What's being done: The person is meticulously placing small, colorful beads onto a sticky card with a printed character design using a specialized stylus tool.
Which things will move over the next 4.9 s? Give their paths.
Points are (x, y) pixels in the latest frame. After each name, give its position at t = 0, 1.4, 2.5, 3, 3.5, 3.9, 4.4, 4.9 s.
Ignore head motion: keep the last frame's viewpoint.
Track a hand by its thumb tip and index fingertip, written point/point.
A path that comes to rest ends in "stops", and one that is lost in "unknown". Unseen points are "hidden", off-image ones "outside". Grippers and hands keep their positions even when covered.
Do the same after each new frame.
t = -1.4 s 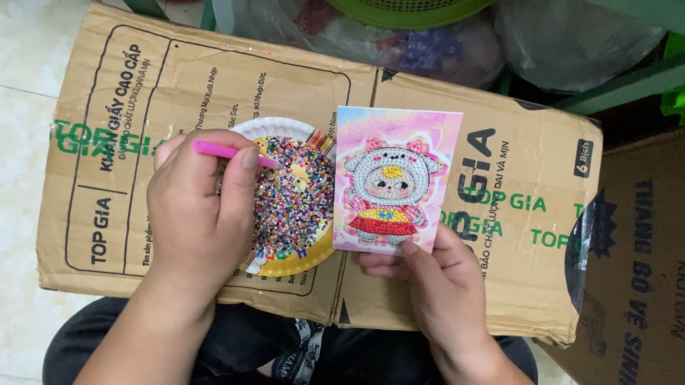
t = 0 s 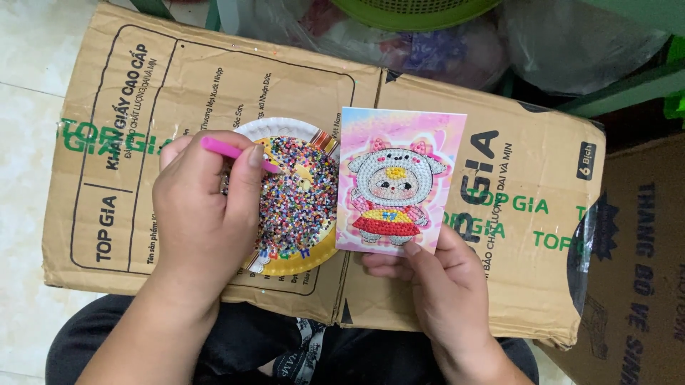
pink stylus pen: (241, 156) (276, 201) (335, 258) (197, 143) (239, 163) (231, 152) (244, 156) (267, 203)
cartoon character diamond painting card: (398, 183) (385, 186) (370, 187) (398, 181) (402, 180) (402, 181) (400, 181) (390, 183)
left hand: (253, 147)/(252, 159) (285, 202)/(304, 191) (347, 260)/(362, 238) (214, 136)/(218, 131) (255, 158)/(267, 168) (243, 147)/(246, 151) (261, 153)/(262, 151) (282, 204)/(304, 197)
right hand: (410, 242)/(398, 230) (404, 243)/(386, 232) (398, 245)/(377, 238) (411, 241)/(399, 231) (413, 240)/(403, 231) (414, 241)/(404, 230) (414, 242)/(404, 233) (408, 241)/(394, 228)

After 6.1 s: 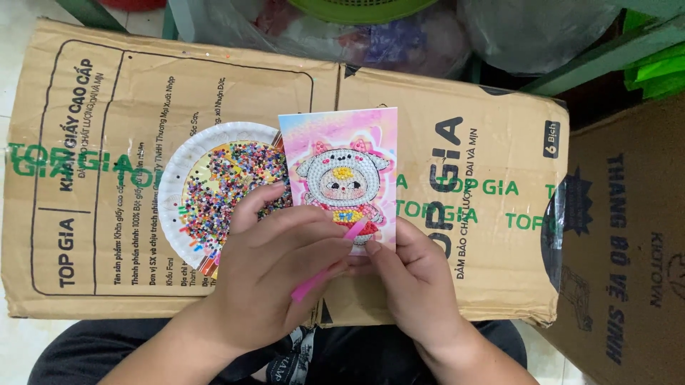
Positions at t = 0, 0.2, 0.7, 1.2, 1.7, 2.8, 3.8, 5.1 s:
pink stylus pen: (330, 262) (329, 261) (226, 236) (202, 168) (223, 174) (223, 176) (221, 177) (304, 272)
cartoon character diamond painting card: (341, 182) (341, 182) (345, 186) (357, 197) (365, 189) (364, 189) (362, 189) (338, 195)
left hand: (337, 261)/(349, 250) (335, 259)/(347, 250) (246, 232)/(266, 222) (211, 169)/(220, 158) (237, 175)/(244, 163) (236, 174)/(244, 163) (235, 175)/(242, 166) (316, 274)/(328, 256)
right hand: (369, 240)/(351, 223) (369, 240)/(352, 225) (373, 242)/(355, 225) (379, 257)/(366, 229) (390, 251)/(373, 224) (391, 251)/(372, 227) (388, 251)/(369, 231) (370, 251)/(348, 235)

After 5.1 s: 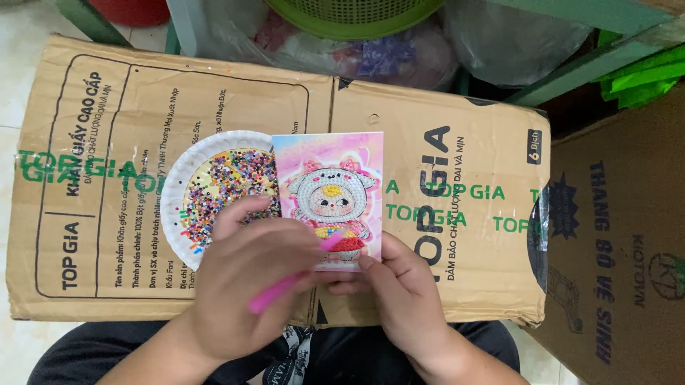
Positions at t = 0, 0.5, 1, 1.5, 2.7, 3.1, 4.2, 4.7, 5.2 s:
pink stylus pen: (296, 272) (233, 237) (183, 209) (196, 204) (210, 208) (233, 238) (272, 266) (217, 206) (227, 208)
cartoon character diamond painting card: (331, 201) (386, 173) (387, 171) (384, 172) (383, 172) (365, 183) (342, 194) (361, 187) (360, 187)
left hand: (309, 273)/(320, 257) (260, 215)/(287, 235) (131, 161)/(197, 185) (194, 186)/(218, 200) (220, 188)/(227, 208) (240, 232)/(262, 228) (273, 279)/(296, 261) (230, 194)/(233, 207) (241, 199)/(244, 209)
right hand: (361, 254)/(340, 239) (395, 238)/(384, 217) (398, 237)/(385, 212) (397, 237)/(384, 216) (396, 238)/(384, 216) (382, 244)/(369, 228) (371, 249)/(351, 234) (380, 243)/(365, 226) (379, 244)/(363, 229)

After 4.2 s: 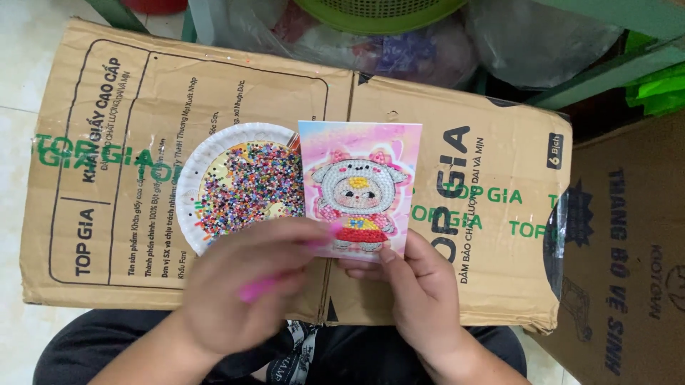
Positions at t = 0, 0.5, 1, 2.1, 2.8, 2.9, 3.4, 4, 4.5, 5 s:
pink stylus pen: (291, 262) (235, 198) (245, 201) (340, 262) (264, 255) (271, 257) (239, 208) (236, 209) (198, 192) (205, 173)
cartoon character diamond painting card: (359, 191) (377, 185) (377, 185) (354, 190) (366, 187) (366, 187) (369, 186) (371, 184) (374, 183) (377, 180)
left hand: (292, 275)/(314, 258) (249, 187)/(251, 200) (259, 192)/(261, 203) (345, 281)/(355, 256) (282, 239)/(293, 257) (290, 240)/(307, 250) (246, 182)/(273, 184) (244, 180)/(271, 176) (190, 152)/(214, 177) (198, 155)/(220, 168)
right hand: (386, 248)/(365, 232) (395, 243)/(379, 224) (394, 244)/(378, 227) (382, 245)/(363, 236) (389, 242)/(368, 234) (388, 242)/(369, 233) (391, 243)/(373, 232) (391, 241)/(373, 233) (392, 242)/(374, 231) (396, 241)/(379, 226)

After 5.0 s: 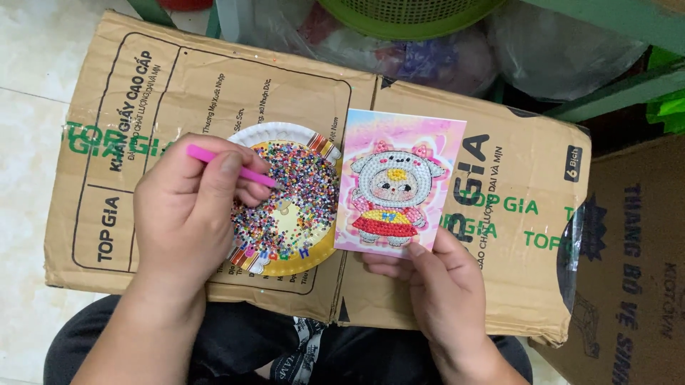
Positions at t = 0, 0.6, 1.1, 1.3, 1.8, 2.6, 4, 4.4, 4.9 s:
left hand: (229, 150)/(248, 163) (255, 162)/(260, 167) (253, 165)/(257, 167) (246, 161)/(250, 163) (234, 161)/(238, 167) (233, 163)/(235, 165) (234, 164)/(245, 169) (236, 163)/(246, 168) (227, 160)/(240, 157)

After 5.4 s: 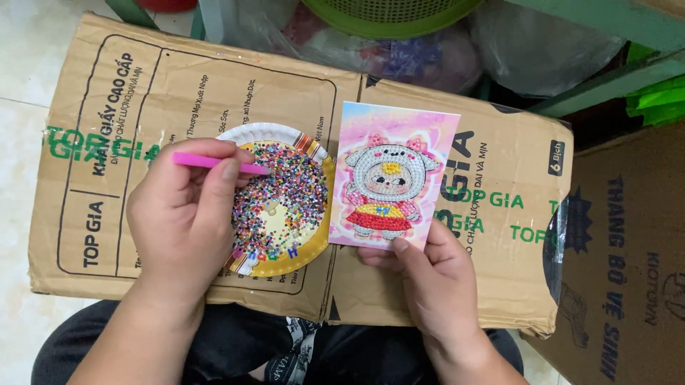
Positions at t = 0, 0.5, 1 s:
pink stylus pen: (221, 165) (243, 179) (250, 181)
left hand: (228, 159)/(231, 155) (254, 175)/(252, 175) (260, 178)/(257, 175)

